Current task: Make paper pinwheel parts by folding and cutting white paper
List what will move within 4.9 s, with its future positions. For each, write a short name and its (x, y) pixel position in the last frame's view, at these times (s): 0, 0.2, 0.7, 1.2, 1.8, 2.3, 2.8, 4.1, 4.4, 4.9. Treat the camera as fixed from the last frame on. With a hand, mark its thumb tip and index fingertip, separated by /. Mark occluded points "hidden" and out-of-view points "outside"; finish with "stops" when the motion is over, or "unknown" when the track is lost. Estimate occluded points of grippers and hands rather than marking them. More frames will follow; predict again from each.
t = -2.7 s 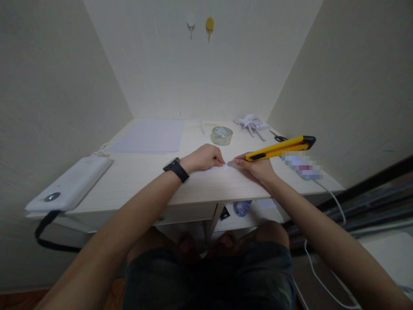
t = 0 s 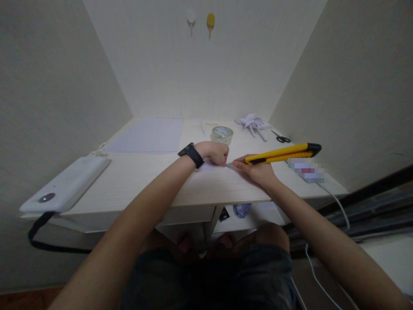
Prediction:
yellow utility knife: (281, 154) (282, 154) (282, 153) (282, 155) (282, 155) (282, 155) (282, 155) (282, 178) (284, 186) (298, 182)
narrow white paper strip: hidden hidden hidden (216, 163) (216, 163) (216, 163) (216, 163) (218, 159) (220, 158) (224, 159)
left hand: (221, 166)/(222, 166) (221, 166)/(222, 166) (222, 165)/(222, 166) (222, 167)/(220, 168) (221, 165)/(222, 167) (222, 165)/(222, 167) (223, 165)/(222, 167) (227, 159)/(227, 162) (225, 158)/(224, 160) (230, 157)/(229, 160)

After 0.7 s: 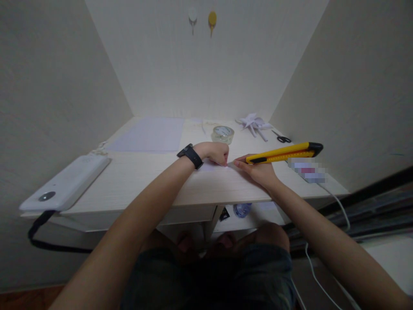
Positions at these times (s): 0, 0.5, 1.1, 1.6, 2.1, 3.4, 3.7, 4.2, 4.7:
yellow utility knife: (283, 153) (283, 155) (283, 155) (283, 155) (283, 155) (283, 178) (285, 186) (299, 182) (307, 177)
narrow white paper strip: hidden (217, 162) (216, 162) (216, 163) (217, 162) (218, 158) (220, 157) stops
left hand: (222, 165)/(223, 166) (222, 166)/(220, 167) (222, 165)/(222, 167) (222, 165)/(222, 167) (223, 165)/(223, 167) (227, 159)/(227, 162) (225, 157)/(224, 160) (231, 157)/(229, 160) (229, 155)/(228, 157)
right hand: (234, 162)/(233, 163) (234, 162)/(233, 164) (234, 163)/(234, 165) (234, 163)/(234, 165) (234, 163)/(234, 164) (238, 159)/(236, 162) (239, 167)/(235, 166) (242, 162)/(240, 162) (247, 161)/(245, 161)

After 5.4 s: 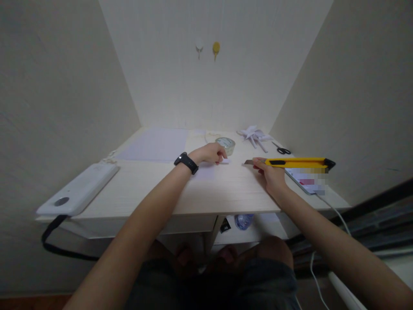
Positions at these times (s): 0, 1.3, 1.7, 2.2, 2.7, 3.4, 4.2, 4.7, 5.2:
yellow utility knife: (298, 164) (308, 163) (286, 187) hidden (283, 205) (266, 167) (270, 166) (257, 158) (257, 158)
square of white paper: (208, 172) (205, 175) (211, 182) (204, 188) (204, 188) (210, 178) (202, 182) (215, 157) (219, 159)
narrow white paper strip: (218, 163) (200, 155) (200, 155) (200, 155) (200, 155) (200, 155) (200, 155) hidden hidden
left hand: (216, 161)/(225, 160) (210, 169)/(204, 170) (211, 186)/(219, 183) (224, 187)/(226, 184) (207, 170)/(208, 169) (222, 196)/(214, 186) (207, 191)/(209, 193) (204, 155)/(211, 151) (219, 142)/(221, 141)
right hand: (253, 159)/(256, 159) (250, 161)/(252, 159) (246, 167)/(244, 168) (226, 181)/(226, 178) (254, 184)/(251, 172) (251, 168)/(258, 168) (251, 165)/(257, 165) (244, 155)/(246, 152) (219, 137)/(213, 143)

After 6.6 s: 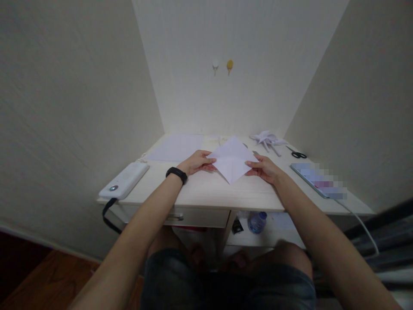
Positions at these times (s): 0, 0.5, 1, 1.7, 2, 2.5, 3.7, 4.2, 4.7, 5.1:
square of white paper: (232, 159) (234, 159) (229, 160) (225, 150) (225, 149) (230, 154) (236, 153) (223, 142) (220, 143) (221, 147)
left hand: (217, 162)/(219, 160) (216, 158)/(220, 154) (215, 154)/(217, 150) (213, 140)/(223, 149) (222, 151)/(220, 152) (226, 157)/(223, 157) (225, 150)/(221, 149) (215, 144)/(208, 142) (212, 144)/(206, 143) (218, 149)/(213, 149)
right hand: (246, 164)/(244, 160) (245, 164)/(244, 159) (246, 165)/(243, 159) (240, 163)/(235, 154) (237, 164)/(233, 155) (225, 155)/(228, 146) (229, 153)/(236, 145) (220, 162)/(225, 153) (224, 163)/(227, 146) (235, 160)/(231, 148)

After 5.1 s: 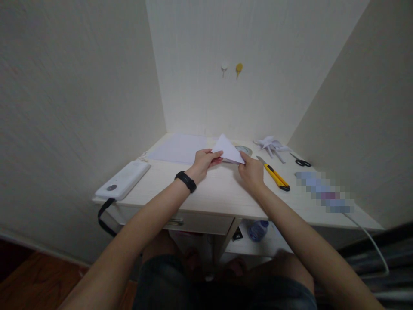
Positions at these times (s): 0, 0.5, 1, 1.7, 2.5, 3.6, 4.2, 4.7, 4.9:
square of white paper: (226, 151) (226, 152) (226, 149) (229, 150) (243, 157) (233, 153) (233, 161) stops
left hand: (223, 152)/(218, 152) (222, 148)/(220, 148) (224, 151)/(219, 154) (224, 149)/(221, 152) (233, 154)/(229, 152) (226, 150)/(222, 150) (228, 154)/(226, 147) stops

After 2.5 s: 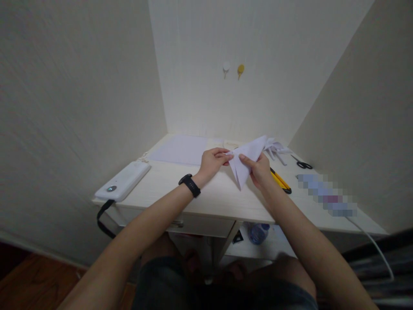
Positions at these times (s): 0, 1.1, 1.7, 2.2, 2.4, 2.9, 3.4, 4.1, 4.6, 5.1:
square of white paper: (245, 158) (234, 155) (235, 162) (234, 162) (234, 161) (233, 162) (233, 163) (238, 162) stops
left hand: (235, 156)/(231, 153) (227, 152)/(223, 151) (230, 155)/(228, 149) (230, 154)/(228, 148) (229, 153)/(226, 147) (228, 154)/(227, 148) (229, 153)/(229, 148) stops
right hand: (240, 156)/(245, 150) (242, 137)/(242, 138) (245, 145)/(258, 140) (244, 142)/(258, 138) (246, 143)/(257, 141) (235, 151)/(243, 144) (236, 148)/(245, 143) (239, 146)/(249, 140) stops

